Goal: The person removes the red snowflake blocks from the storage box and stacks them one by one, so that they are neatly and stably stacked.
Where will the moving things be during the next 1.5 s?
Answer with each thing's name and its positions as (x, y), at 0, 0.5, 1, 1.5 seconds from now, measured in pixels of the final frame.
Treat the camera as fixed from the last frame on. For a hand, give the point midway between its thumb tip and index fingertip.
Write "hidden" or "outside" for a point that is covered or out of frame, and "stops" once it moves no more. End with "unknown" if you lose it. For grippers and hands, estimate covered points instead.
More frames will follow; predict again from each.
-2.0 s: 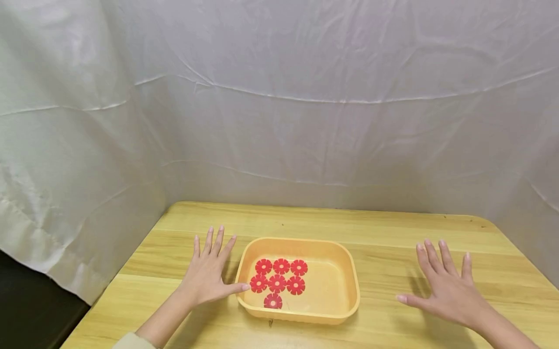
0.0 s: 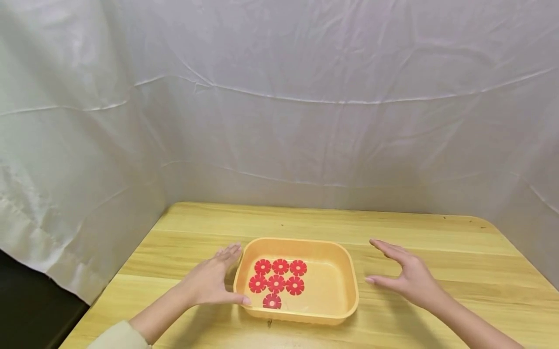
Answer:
right hand: (369, 259) (342, 258) (322, 264) (314, 260)

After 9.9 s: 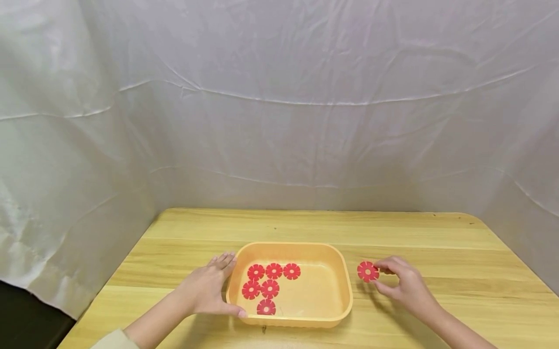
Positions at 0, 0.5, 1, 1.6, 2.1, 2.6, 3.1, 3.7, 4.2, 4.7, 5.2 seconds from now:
red snowflake block: (368, 271) (372, 276) (374, 283) (376, 287) stops
right hand: (376, 274) (378, 280) (379, 285) (381, 290) (380, 292) (379, 279) (371, 263) (352, 249) (335, 245) (314, 241) (302, 248)

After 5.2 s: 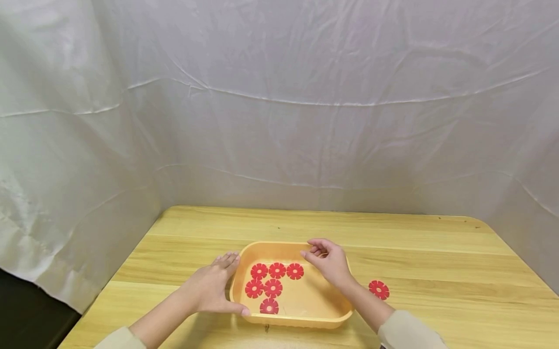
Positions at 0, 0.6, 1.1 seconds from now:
right hand: (306, 248) (296, 256) (297, 267)

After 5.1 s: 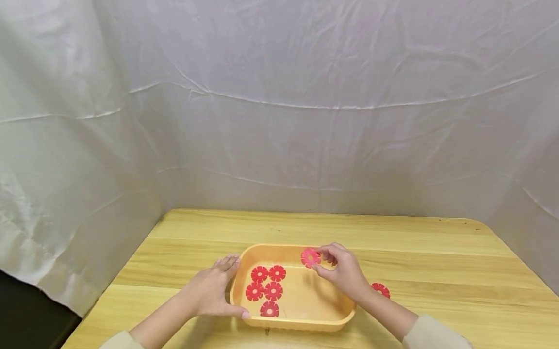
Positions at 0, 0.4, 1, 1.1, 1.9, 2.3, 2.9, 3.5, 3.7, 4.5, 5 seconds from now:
red snowflake block: (311, 258) (318, 258) (326, 261) (329, 261) (346, 262) (354, 262) (367, 266) (375, 272) (378, 274) (382, 287) (382, 289)
right hand: (316, 261) (323, 261) (333, 264) (335, 265) (352, 264) (361, 265) (374, 271) (382, 277) (385, 279) (389, 290) (387, 292)

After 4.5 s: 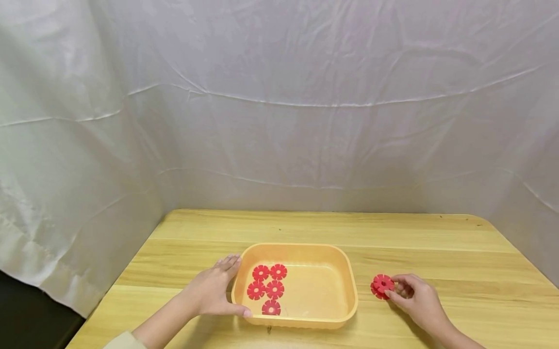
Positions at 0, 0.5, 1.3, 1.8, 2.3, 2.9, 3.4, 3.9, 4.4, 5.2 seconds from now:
right hand: (390, 288) (388, 289) (387, 291) (387, 292) (387, 292) (389, 274) (382, 257) (368, 252) (353, 249) (325, 254)

